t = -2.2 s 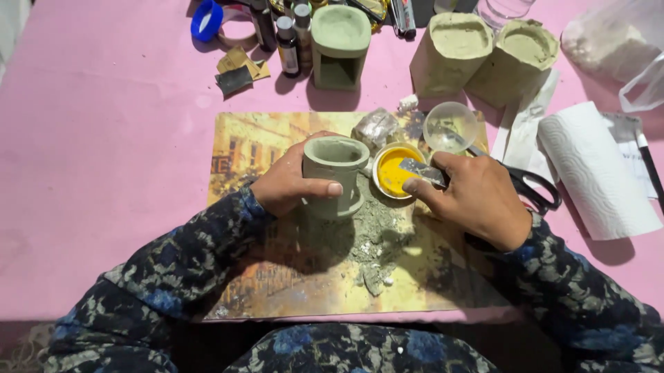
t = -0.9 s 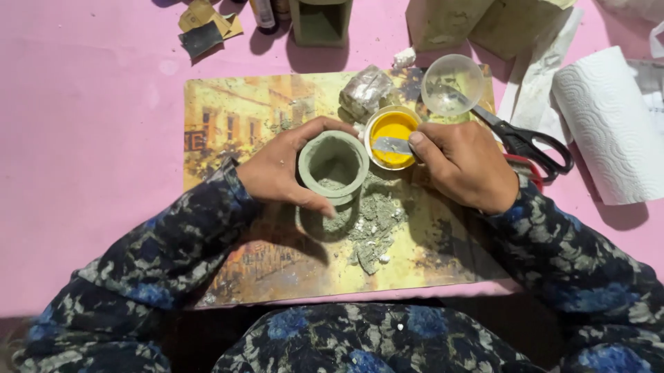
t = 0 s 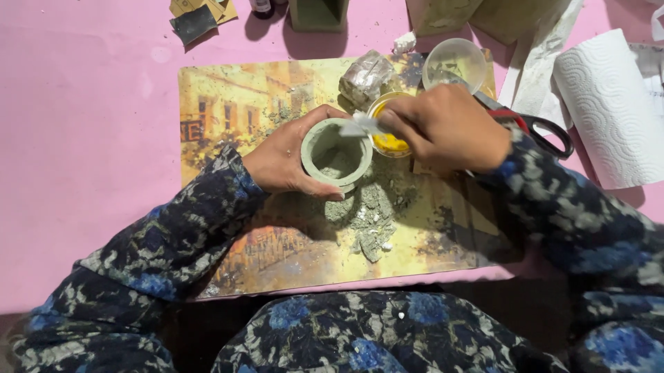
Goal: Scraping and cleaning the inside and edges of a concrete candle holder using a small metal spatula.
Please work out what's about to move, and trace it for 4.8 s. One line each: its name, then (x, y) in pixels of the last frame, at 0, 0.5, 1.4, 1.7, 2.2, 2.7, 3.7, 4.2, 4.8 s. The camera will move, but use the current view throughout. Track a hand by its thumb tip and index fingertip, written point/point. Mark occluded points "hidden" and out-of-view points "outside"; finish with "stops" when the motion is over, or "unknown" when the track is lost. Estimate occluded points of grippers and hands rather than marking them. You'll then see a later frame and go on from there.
small metal spatula blade: (362, 127) (371, 159) (371, 151) (374, 165) (361, 134) (367, 139) (371, 157) (362, 150) (361, 167)
right hand: (383, 120)/(393, 127) (389, 154)/(412, 160) (392, 148)/(407, 159) (394, 165)/(412, 177) (381, 134)/(394, 145) (386, 138)/(396, 153) (392, 162)/(406, 176) (382, 153)/(397, 170) (381, 171)/(396, 184)

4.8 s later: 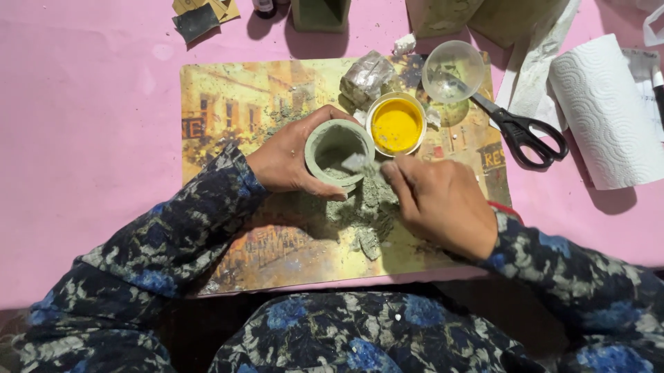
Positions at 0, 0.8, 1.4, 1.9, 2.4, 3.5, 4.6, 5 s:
gray-green concrete candle holder: (339, 155) (340, 156) (340, 156) (341, 156) (342, 156) (344, 154) (342, 151) (352, 164)
small metal spatula blade: (364, 165) (360, 164) (361, 159) (350, 157) (352, 159) (361, 158) (370, 148) (426, 139)
left hand: (344, 199)/(355, 129) (344, 198)/(356, 129) (344, 201)/(356, 130) (345, 200)/(357, 129) (346, 199)/(357, 128) (348, 196)/(358, 127) (348, 195)/(358, 125) (358, 202)/(386, 132)
right hand: (385, 170)/(399, 183) (382, 169)/(398, 182) (382, 166)/(400, 180) (369, 161)/(386, 177) (372, 164)/(384, 181) (381, 163)/(396, 181) (393, 155)/(392, 163) (407, 168)/(446, 151)

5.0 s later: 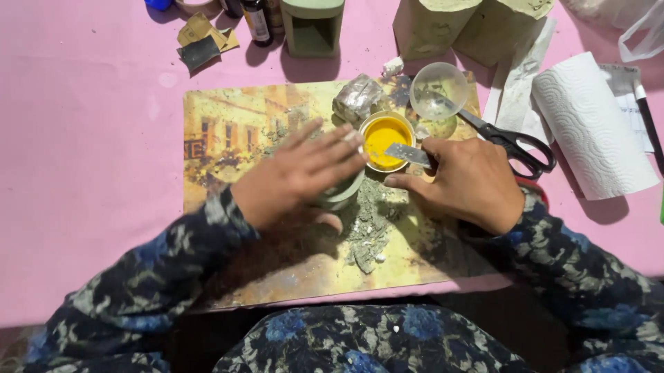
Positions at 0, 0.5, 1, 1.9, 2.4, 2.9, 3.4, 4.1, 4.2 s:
gray-green concrete candle holder: (337, 180) (330, 175) (322, 152) (329, 149) (326, 145) (282, 119) (273, 101) (291, 148) (308, 171)
small metal spatula blade: (409, 154) (410, 144) stops
left hand: (344, 216)/(367, 149) (331, 246)/(343, 135) (317, 181)/(331, 108) (313, 154)/(328, 113) (318, 165)/(322, 103) (276, 153)/(283, 79) (284, 107)/(275, 58) (304, 185)/(296, 118) (319, 206)/(316, 143)
right hand: (391, 182)/(429, 166) (422, 136)/(441, 156) (421, 131)/(434, 150) stops

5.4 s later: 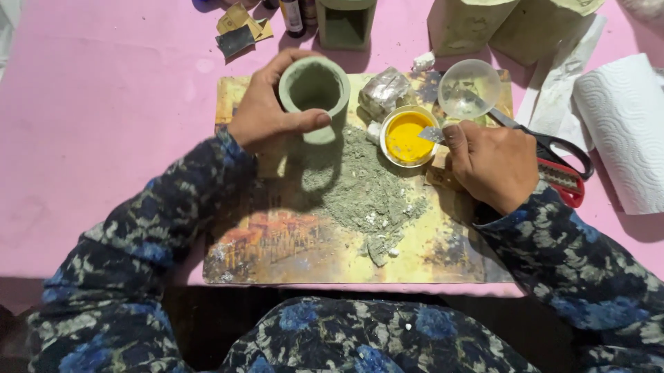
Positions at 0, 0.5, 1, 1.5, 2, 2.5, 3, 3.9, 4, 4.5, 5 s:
gray-green concrete candle holder: (314, 99) (307, 86) (308, 86) (312, 88) (313, 87) (313, 88) (313, 88) (316, 91) stops
left hand: (325, 121)/(319, 66) (318, 99)/(313, 46) (312, 122)/(319, 54) (319, 131)/(319, 60) (317, 134)/(320, 56) (302, 122)/(310, 43) (308, 94)/(315, 46) (324, 124)/(322, 50) (329, 125)/(324, 50) (337, 124)/(352, 90) (325, 106)/(315, 48)

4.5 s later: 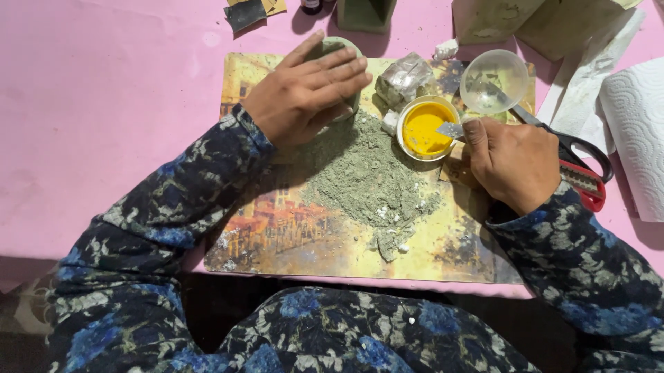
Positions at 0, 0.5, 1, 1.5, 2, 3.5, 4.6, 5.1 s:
gray-green concrete candle holder: (334, 79) (333, 77) (333, 77) (333, 77) (331, 76) (352, 172) (360, 176) (334, 118)
small metal spatula blade: (452, 131) (453, 128) (453, 129) (453, 129) (452, 129) (399, 148) (385, 160) (418, 125)
left hand: (351, 111)/(369, 75) (340, 91)/(332, 27) (345, 99)/(353, 45) (361, 98)/(361, 42) (331, 101)/(325, 107) (366, 178)/(376, 155) (369, 173)/(374, 153) (341, 112)/(346, 93)
right hand: (468, 120)/(476, 145) (468, 118)/(474, 146) (468, 118)/(474, 145) (469, 119)/(475, 143) (468, 119)/(473, 144) (418, 144)/(427, 154) (404, 157)/(418, 174) (434, 122)/(441, 137)

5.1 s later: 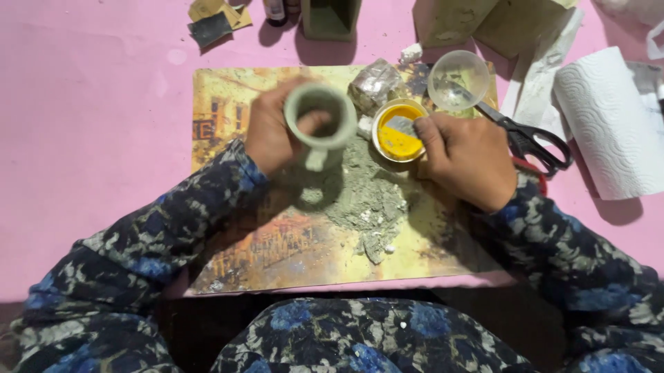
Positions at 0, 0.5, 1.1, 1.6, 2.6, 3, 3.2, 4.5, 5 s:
gray-green concrete candle holder: (319, 124) (282, 76) (282, 84) (285, 81) (288, 86) (303, 90) (308, 95) (327, 125) (328, 125)
small metal spatula blade: (403, 125) (413, 126) (416, 124) (413, 123) (418, 127) (413, 125) (414, 125) (366, 125) (370, 117)
left hand: (325, 117)/(329, 98) (284, 59)/(273, 45) (272, 120)/(290, 43) (267, 122)/(289, 39) (283, 87)/(256, 28) (287, 119)/(288, 30) (303, 144)/(309, 44) (347, 138)/(329, 92) (345, 128)/(330, 95)
right hand: (418, 123)/(425, 136) (410, 132)/(442, 140) (412, 135)/(438, 135) (425, 121)/(435, 132) (409, 139)/(441, 139) (427, 124)/(439, 135) (430, 125)/(442, 136) (372, 135)/(399, 146) (381, 125)/(405, 138)

